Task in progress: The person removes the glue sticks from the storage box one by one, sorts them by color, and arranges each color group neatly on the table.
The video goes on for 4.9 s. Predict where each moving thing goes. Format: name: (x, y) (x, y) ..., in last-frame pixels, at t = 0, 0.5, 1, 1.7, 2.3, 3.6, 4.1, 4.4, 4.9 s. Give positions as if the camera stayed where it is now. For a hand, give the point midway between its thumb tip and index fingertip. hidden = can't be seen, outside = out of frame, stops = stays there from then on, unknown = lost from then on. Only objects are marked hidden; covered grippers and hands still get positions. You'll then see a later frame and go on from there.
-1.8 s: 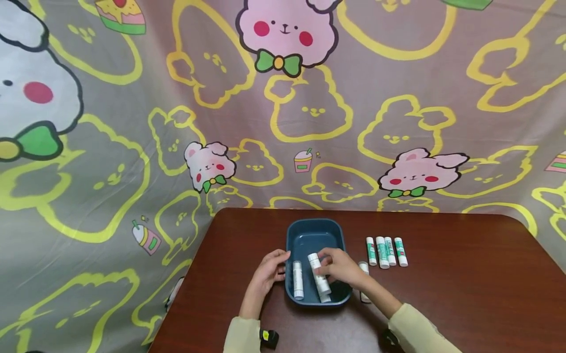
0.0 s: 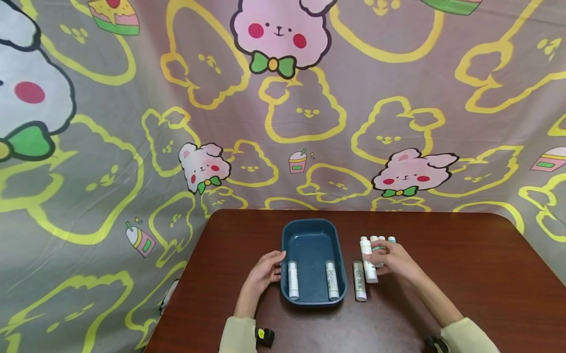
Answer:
white glue stick: (369, 261) (375, 265) (383, 269) (384, 283) (381, 286) stops
right hand: (367, 253) (374, 255) (381, 260) (383, 273) (381, 278) (383, 271) (383, 260) (378, 261) (366, 261)

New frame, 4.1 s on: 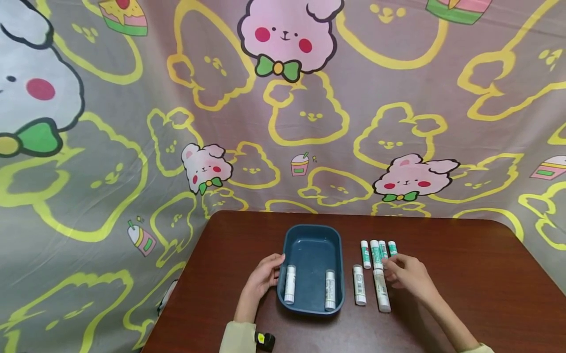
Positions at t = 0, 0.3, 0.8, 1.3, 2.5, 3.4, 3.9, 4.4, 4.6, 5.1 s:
right hand: (384, 264) (379, 264) (366, 265) (355, 263) (332, 267) (319, 273) (312, 275) (308, 277) (306, 279) (299, 284)

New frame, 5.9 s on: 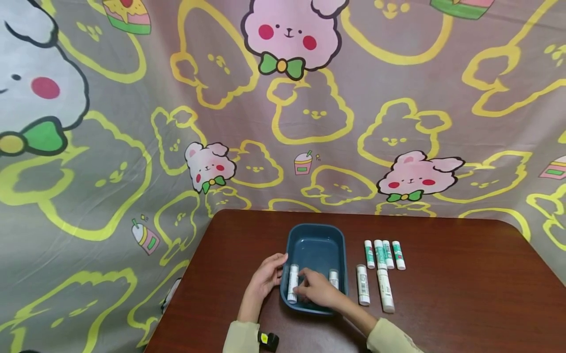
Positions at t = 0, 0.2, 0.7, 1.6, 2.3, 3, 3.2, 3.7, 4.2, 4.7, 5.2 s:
white glue stick: (293, 283) (293, 283) (292, 282) (292, 280) (293, 276) (309, 270) (312, 268) (317, 269) (330, 268) (345, 267) (362, 268)
right hand: (295, 285) (294, 284) (292, 281) (287, 284) (293, 277) (307, 270) (310, 267) (315, 265) (328, 263) (342, 262) (360, 261)

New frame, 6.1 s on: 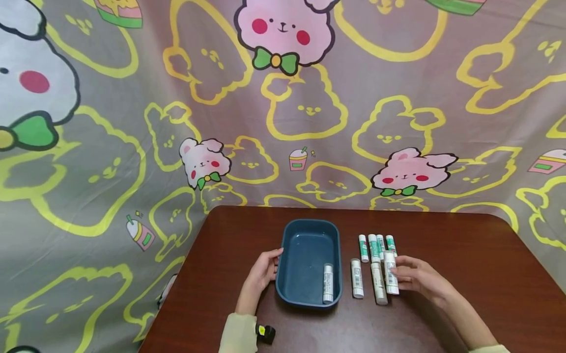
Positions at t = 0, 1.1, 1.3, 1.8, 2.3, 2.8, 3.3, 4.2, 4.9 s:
white glue stick: (391, 274) (395, 283) stops
right hand: (389, 268) (395, 280) (393, 279) (395, 281) (399, 257) (383, 244) (367, 244) (332, 254) (316, 263)

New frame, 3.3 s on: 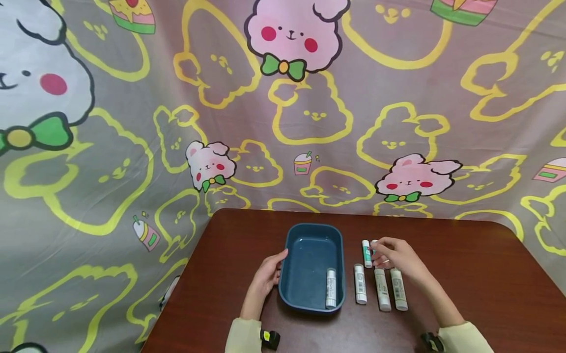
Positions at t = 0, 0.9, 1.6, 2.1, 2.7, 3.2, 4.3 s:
white glue stick: (331, 288) (331, 288) (331, 288) (331, 288) (314, 284) (294, 284) (293, 278)
right hand: (370, 248) (335, 258) (319, 267) (313, 269) (311, 268) (295, 278) (293, 275)

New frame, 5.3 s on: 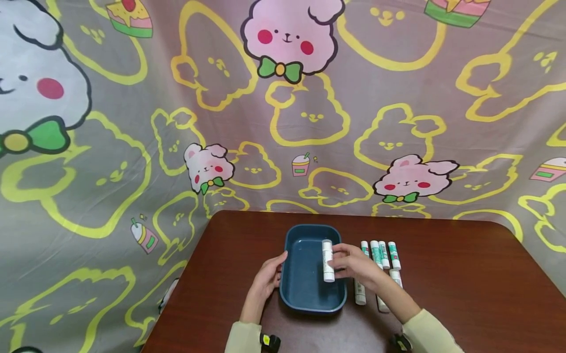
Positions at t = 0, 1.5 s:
white glue stick: (328, 261) (400, 267)
right hand: (327, 257) (399, 263)

